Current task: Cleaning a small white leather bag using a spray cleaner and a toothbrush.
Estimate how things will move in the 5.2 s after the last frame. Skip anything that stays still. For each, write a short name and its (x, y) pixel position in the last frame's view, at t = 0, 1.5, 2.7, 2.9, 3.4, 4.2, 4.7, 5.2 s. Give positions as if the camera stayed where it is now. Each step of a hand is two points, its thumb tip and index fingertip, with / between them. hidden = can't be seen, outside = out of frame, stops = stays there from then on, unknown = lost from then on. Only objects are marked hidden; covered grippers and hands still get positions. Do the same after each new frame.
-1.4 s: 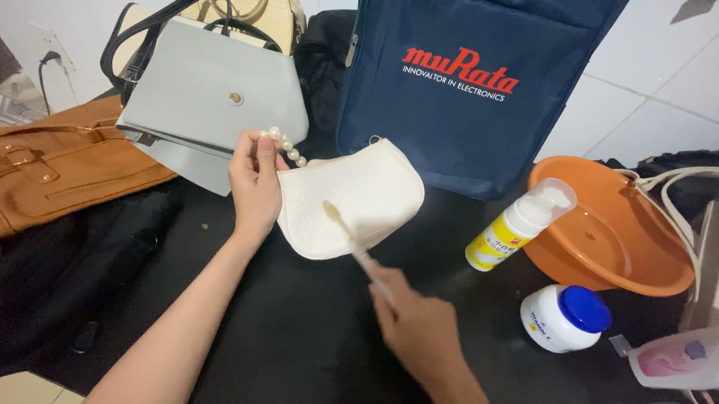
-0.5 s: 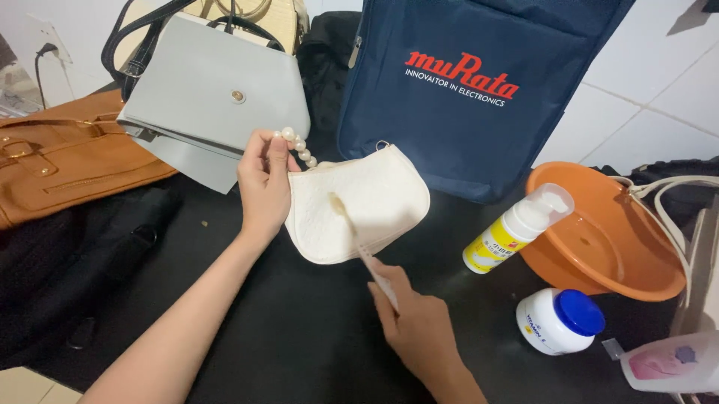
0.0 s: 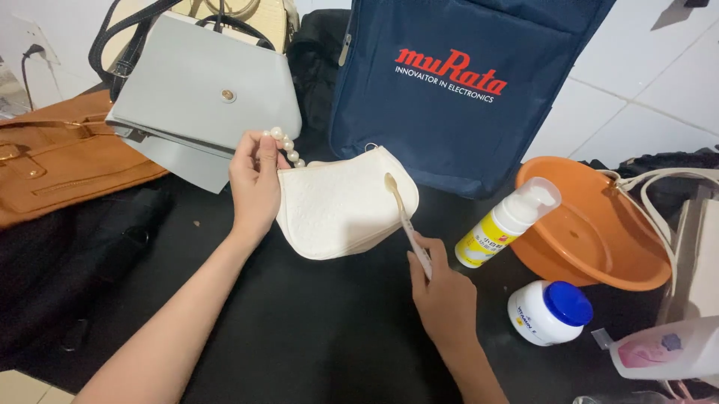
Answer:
small white leather bag with pearl strap: (346, 205) (345, 205) (357, 224) (356, 225) (356, 227) (369, 259) stops
toothbrush: (408, 227) (417, 225) (424, 229) (424, 229) (423, 229) (413, 242) (394, 247) (382, 252)
left hand: (268, 136)/(280, 151) (269, 134)/(282, 150) (286, 160)/(301, 184) (268, 154)/(244, 192) (309, 188)/(298, 208) (304, 185)/(320, 167) (331, 207)/(343, 181) (336, 212)/(348, 184)
right hand: (410, 263)/(418, 241) (419, 259)/(426, 239) (424, 257)/(433, 239) (426, 258)/(432, 240) (426, 259)/(431, 242) (420, 266)/(419, 250) (403, 277)/(401, 253) (393, 284)/(388, 253)

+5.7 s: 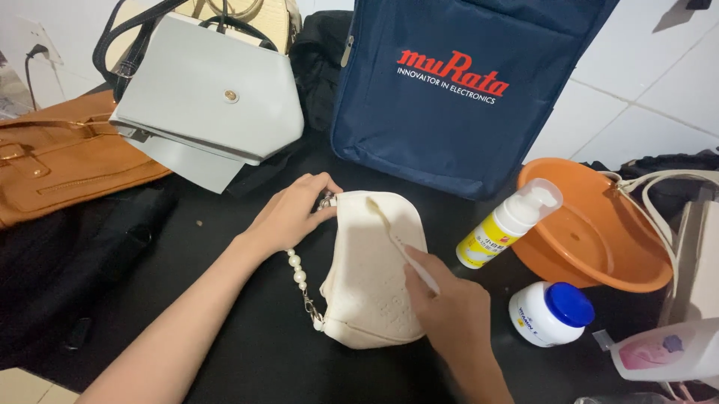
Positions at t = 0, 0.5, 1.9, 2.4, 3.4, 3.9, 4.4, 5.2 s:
toothbrush: (400, 246) (405, 242) (383, 247) (388, 244) (379, 250) (393, 246) (415, 240) (417, 240)
left hand: (339, 210)/(338, 201) (332, 202)/(332, 199) (334, 202)/(332, 200) (332, 202)/(335, 200) (330, 201)/(333, 201) stops
right hand: (411, 277)/(410, 251) (415, 273)/(415, 246) (392, 277)/(393, 247) (398, 278)/(396, 247) (391, 285)/(387, 254) (403, 277)/(401, 248) (422, 267)/(421, 243) (424, 267)/(421, 243)

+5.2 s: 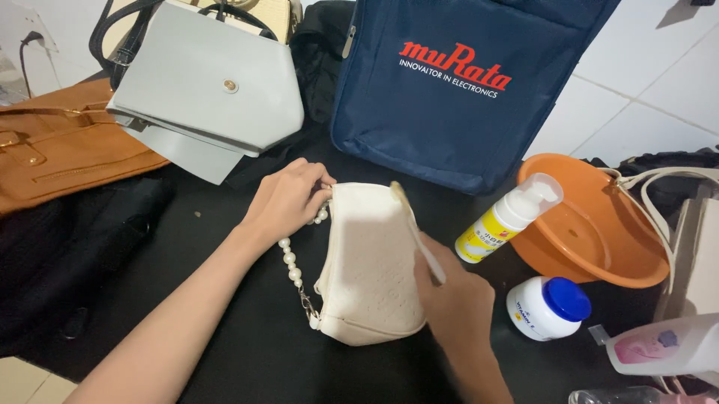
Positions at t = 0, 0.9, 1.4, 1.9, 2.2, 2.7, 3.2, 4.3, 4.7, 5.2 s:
toothbrush: (417, 233) (410, 235) (420, 233) (419, 232) (420, 233) (420, 232) (412, 236) (414, 234) (404, 237) (380, 243)
right hand: (423, 260)/(420, 236) (415, 265)/(417, 239) (425, 260)/(428, 237) (425, 259)/(427, 238) (425, 259)/(427, 238) (425, 259)/(425, 237) (416, 262)/(416, 240) (416, 262)/(418, 237) (410, 265)/(411, 239) (393, 278)/(390, 248)

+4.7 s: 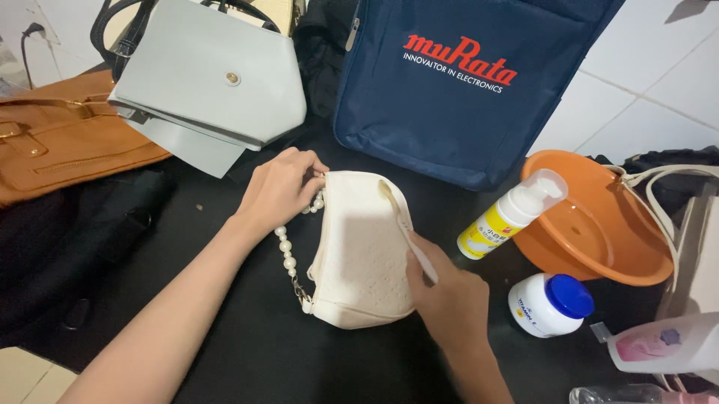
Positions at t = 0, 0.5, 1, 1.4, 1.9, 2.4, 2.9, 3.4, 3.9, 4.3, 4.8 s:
toothbrush: (407, 232) (383, 238) (380, 240) (383, 239) (400, 234) (404, 233) (416, 231) (400, 235) (392, 238) stops
right hand: (412, 261)/(414, 235) (395, 273)/(393, 243) (395, 271)/(391, 243) (394, 269)/(392, 242) (407, 263)/(407, 234) (413, 261)/(412, 236) (420, 255)/(421, 232) (411, 265)/(408, 239) (402, 268)/(399, 240) stops

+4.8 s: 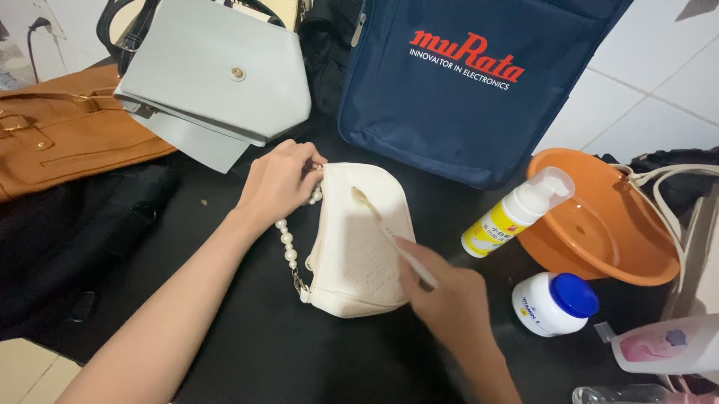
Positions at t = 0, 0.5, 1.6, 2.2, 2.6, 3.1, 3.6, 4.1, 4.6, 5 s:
toothbrush: (392, 238) (392, 238) (409, 233) (381, 243) (402, 236) (409, 235) (408, 235) (402, 236) (418, 241) (428, 238)
right hand: (406, 271)/(402, 241) (405, 269)/(401, 243) (416, 260)/(417, 231) (392, 275)/(387, 245) (411, 263)/(406, 239) (416, 262)/(413, 235) (415, 263)/(414, 235) (411, 266)/(408, 241) (427, 260)/(420, 243) (441, 258)/(436, 240)

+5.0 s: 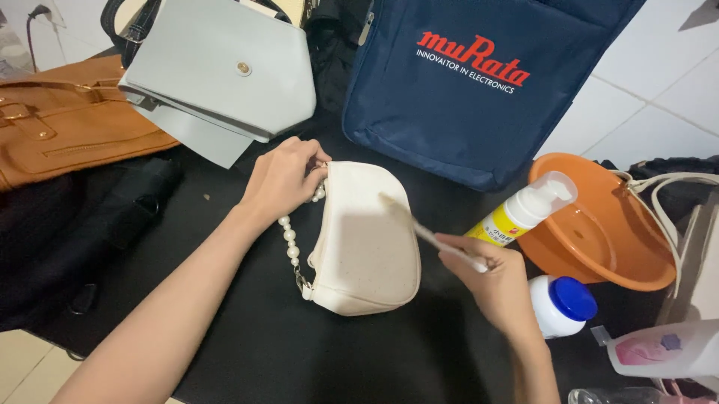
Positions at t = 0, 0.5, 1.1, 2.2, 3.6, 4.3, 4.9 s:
toothbrush: (430, 238) (414, 249) (410, 240) (415, 242) (445, 231) (445, 238) (441, 237)
right hand: (443, 258)/(438, 240) (430, 265)/(423, 246) (422, 259)/(415, 238) (427, 259)/(417, 242) (459, 246)/(457, 232) (459, 253)/(457, 237) (448, 265)/(442, 251)

